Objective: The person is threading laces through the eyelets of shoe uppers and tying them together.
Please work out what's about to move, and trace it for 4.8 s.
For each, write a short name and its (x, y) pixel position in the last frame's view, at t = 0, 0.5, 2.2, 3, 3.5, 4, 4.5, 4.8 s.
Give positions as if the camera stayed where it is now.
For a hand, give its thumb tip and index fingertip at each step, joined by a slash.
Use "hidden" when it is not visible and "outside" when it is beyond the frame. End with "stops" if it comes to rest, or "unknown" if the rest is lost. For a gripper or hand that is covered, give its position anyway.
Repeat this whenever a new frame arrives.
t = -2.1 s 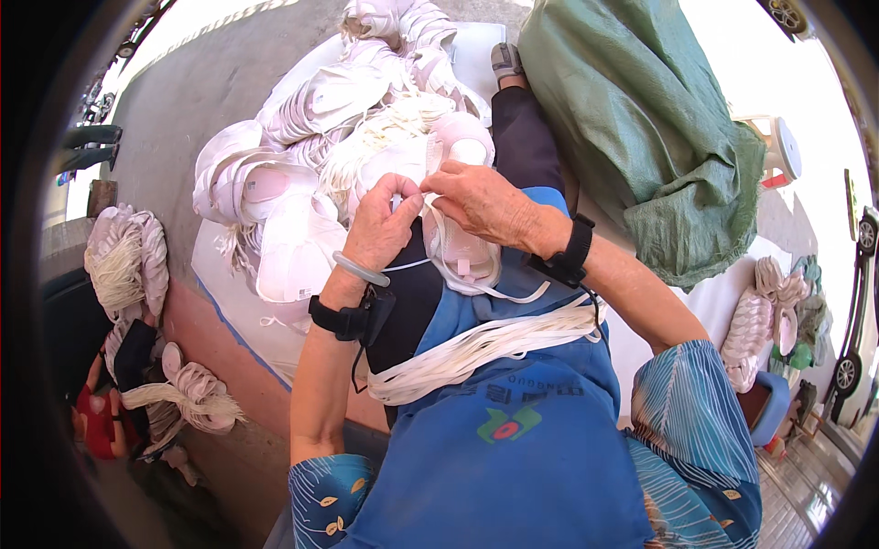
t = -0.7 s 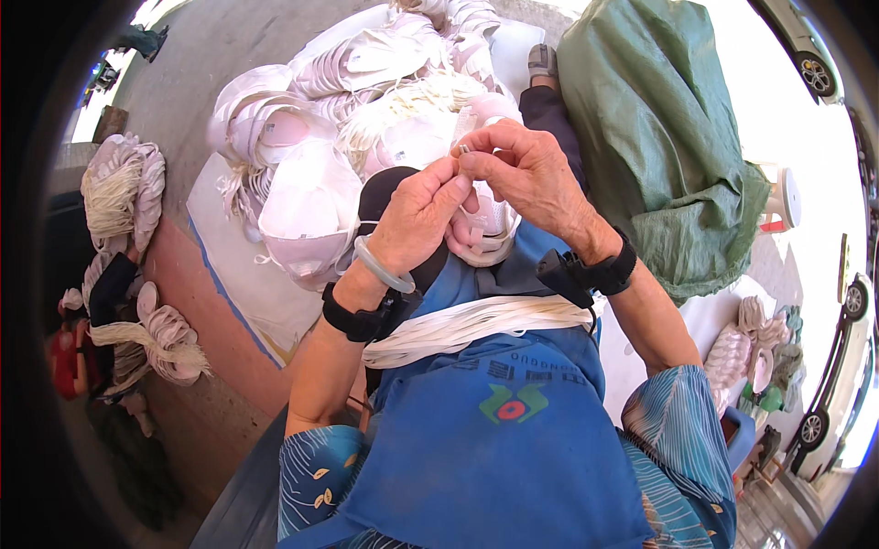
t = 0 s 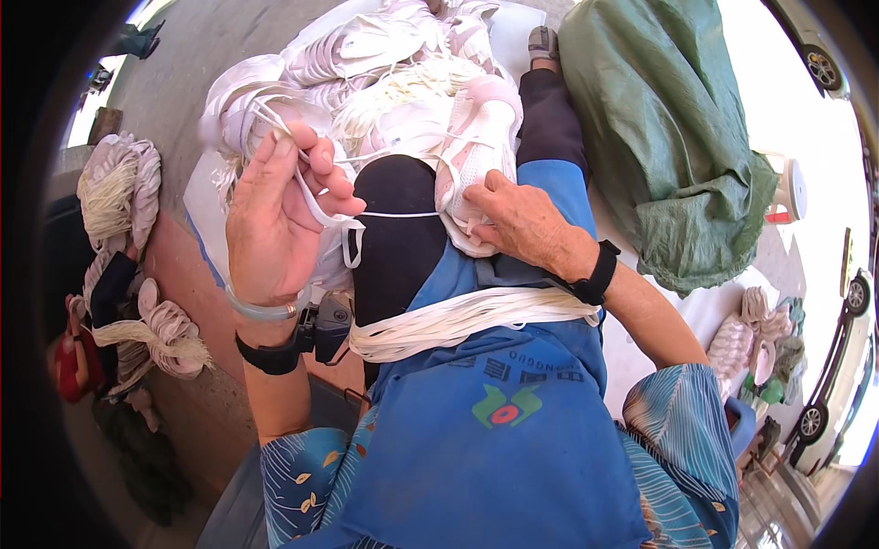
pink and white shoe upper: (477, 162) (479, 156) (482, 170) (470, 160) (470, 160) (470, 160) (494, 157) (492, 157)
white shoelace: (327, 217) (329, 203) (258, 205) (381, 201) (416, 156) (468, 147) (484, 148) (488, 147)
left hand: (278, 142)/(312, 133) (282, 136)/(312, 118) (62, 331)/(64, 322) (473, 216)/(487, 201) (141, 251)/(146, 231) (409, 131)/(415, 137) (444, 150)/(435, 161) (452, 123)/(447, 121)
right hand: (482, 225)/(481, 204) (457, 221)/(465, 209) (523, 174)/(523, 164) (479, 212)/(464, 191) (850, 262)/(849, 244) (558, 145)/(558, 127) (529, 152)/(531, 156) (535, 137)/(535, 140)

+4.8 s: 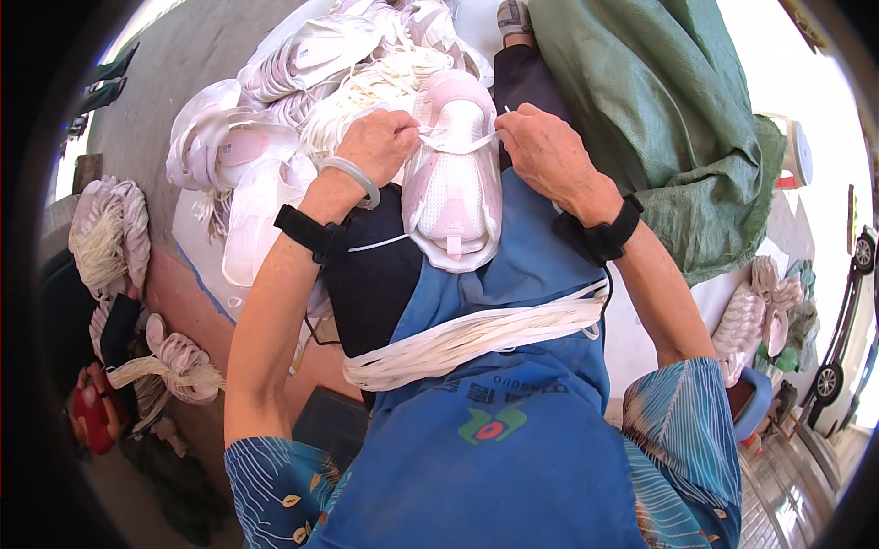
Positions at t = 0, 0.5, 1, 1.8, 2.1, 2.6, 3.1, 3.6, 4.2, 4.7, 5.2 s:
pink and white shoe upper: (453, 170) (446, 175) (448, 175) (445, 174) (448, 174) (449, 172) (452, 175) (447, 162) (451, 147) stops
white shoelace: (456, 148) (448, 152) (452, 149) (459, 149) (461, 151) (461, 149) (513, 135) (507, 126) (525, 128) (525, 128) (513, 130)
left hand: (413, 128)/(408, 124) (407, 165)/(399, 164) (412, 148)/(407, 153) (428, 134)/(421, 136) (429, 140)/(423, 137) (430, 140)/(422, 137) (460, 174)/(437, 140) (467, 160)/(440, 134) (484, 157)/(462, 136) (482, 157)/(447, 129) (477, 163)/(455, 142)
right hand: (508, 130)/(509, 133) (500, 150)/(500, 149) (496, 147)/(496, 148) (493, 143)/(496, 147) (490, 144)/(495, 149) (482, 166)/(498, 144) (490, 182)/(500, 166) (498, 169)/(495, 157) (508, 156)/(507, 151) (504, 157)/(503, 148) (492, 162)/(498, 154)

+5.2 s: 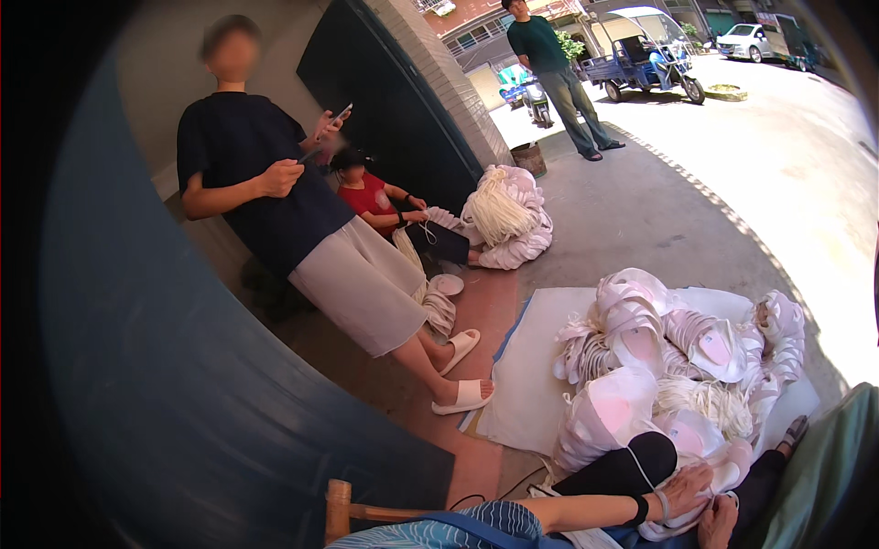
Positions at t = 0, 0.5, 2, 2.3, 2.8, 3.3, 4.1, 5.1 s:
pink and white shoe upper: (717, 478) (712, 496) (700, 489) (705, 481) (700, 486) (696, 488) (696, 488) (707, 478)
white shoelace: (732, 497) (731, 510) (737, 521) (726, 497) (740, 497) (735, 496) (731, 493) (736, 501)
left hand: (701, 498)/(707, 478) (700, 509)/(705, 501) (697, 486)/(705, 472) (689, 483)/(708, 464) (687, 477)/(712, 459) (688, 471)/(707, 460) (690, 471)/(701, 471) (694, 477)/(707, 470)
right hand: (709, 503)/(714, 502) (709, 525)/(711, 518) (707, 493)/(710, 488) (670, 508)/(674, 507) (706, 479)/(710, 487) (700, 480)/(704, 491) (700, 483)/(704, 490) (705, 476)/(708, 484)

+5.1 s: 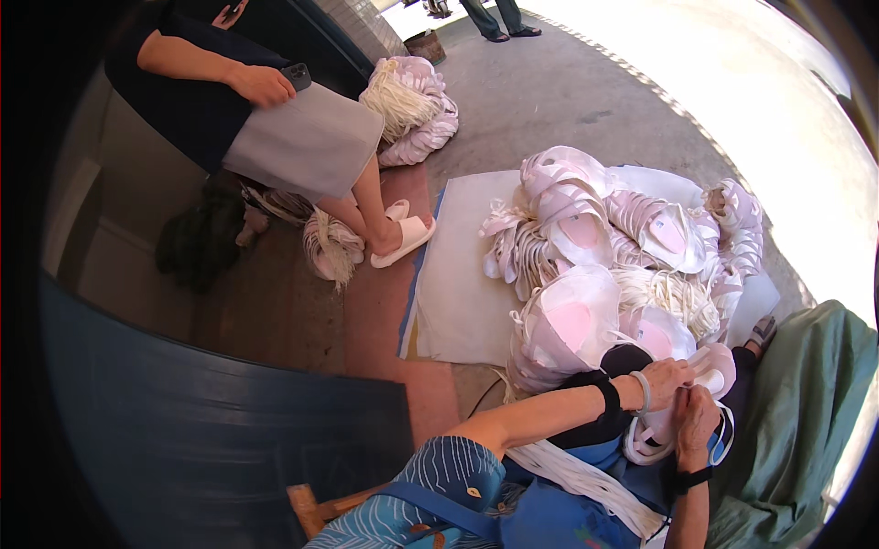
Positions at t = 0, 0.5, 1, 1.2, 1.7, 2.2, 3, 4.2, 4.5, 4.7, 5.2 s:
pink and white shoe upper: (687, 391) (688, 395) (687, 399) (688, 397) (687, 397) (696, 412) (677, 405) stops
white shoelace: (722, 419) (724, 422) (705, 408) (725, 426) (700, 425) (696, 412) (689, 393) (697, 405) (699, 408) (695, 415) (691, 423)
left hand: (673, 390)/(685, 382) (678, 388)/(685, 374) (672, 408)/(683, 387) (663, 436)/(684, 394) (661, 429)/(684, 394) (663, 445)/(688, 404) (681, 375)/(672, 369) (689, 366)/(685, 361) (689, 362)/(693, 367) (687, 368)/(692, 373) (685, 380)/(697, 375)
right hand: (685, 390)/(689, 399) (683, 400)/(688, 410) (707, 411)/(708, 430) (702, 389)/(692, 415) (701, 454)/(694, 479) unknown

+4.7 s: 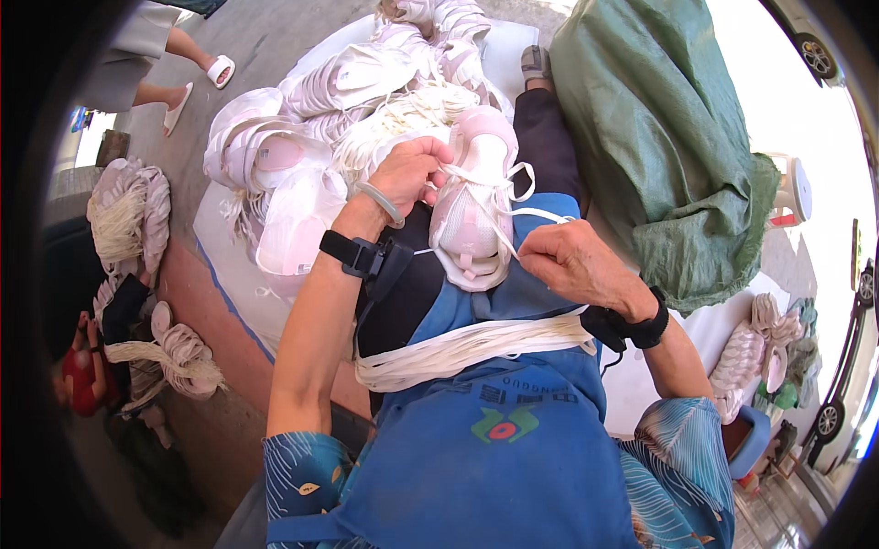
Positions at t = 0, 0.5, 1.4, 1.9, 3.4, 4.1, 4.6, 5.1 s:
white shoelace: (492, 195) (496, 206) (493, 220) (497, 230) (473, 208) (465, 228) (458, 245) (469, 266)
left hand: (442, 163)/(454, 161) (453, 174)/(465, 157) (479, 203)/(482, 218) (457, 199)/(463, 214) (481, 249)/(467, 252) (439, 256)/(427, 262) (360, 168)/(377, 187) (338, 178)/(354, 193)
right hand: (532, 262)/(532, 263) (558, 284)/(556, 286) (491, 350)/(489, 345) (509, 219)/(512, 212) (502, 185)/(503, 181) (506, 184)/(511, 188) (559, 198)/(554, 221) (633, 198)/(597, 230)

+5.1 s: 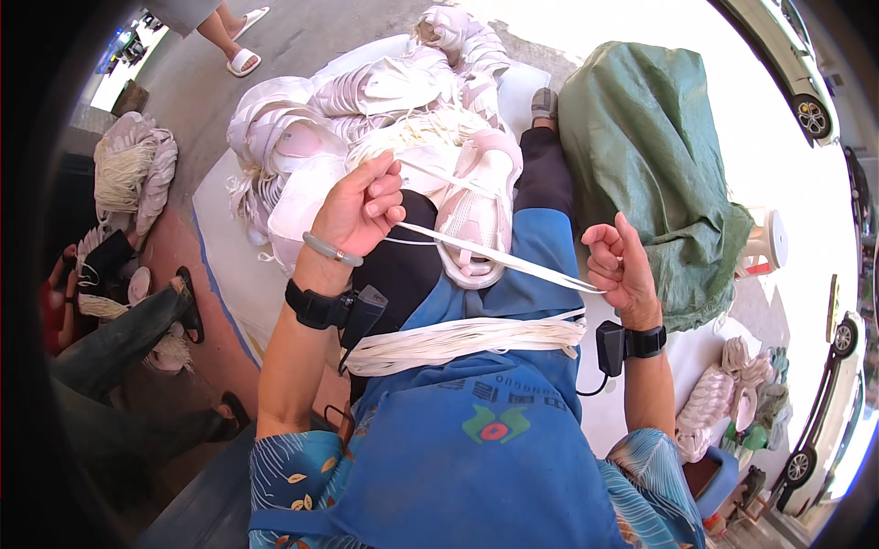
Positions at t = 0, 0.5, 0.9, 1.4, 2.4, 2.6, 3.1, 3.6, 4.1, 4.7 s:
pink and white shoe upper: (478, 209) (478, 209) (478, 209) (478, 209) (478, 209) (478, 209) (478, 209) (478, 209) (497, 203) (498, 207)
white shoelace: (481, 250) (520, 233) (536, 268) (489, 295) (480, 291) (480, 260) (508, 263) (521, 258) (544, 251) (542, 247)
stack of pink and white shoe uppers: (302, 213) (302, 213) (302, 213) (302, 213) (302, 213) (302, 213) (302, 213) (351, 221) (376, 219) (364, 210)
left hand: (383, 153)/(395, 168) (381, 154)/(384, 165) (423, 201)/(434, 222) (463, 247)/(470, 276) (464, 232)/(480, 254) (482, 228)/(496, 242) (355, 310)/(361, 323) (371, 343)/(379, 342) (371, 322)/(369, 322) (370, 295)/(383, 297)
right hand: (622, 213)/(590, 237) (664, 211)/(652, 200) (739, 225)/(718, 224) (538, 215)/(511, 233) (468, 266)/(470, 283) (456, 281)/(455, 286) (517, 279)/(508, 294) (530, 283)/(523, 298) (555, 278)/(549, 291) (555, 286)/(548, 296)

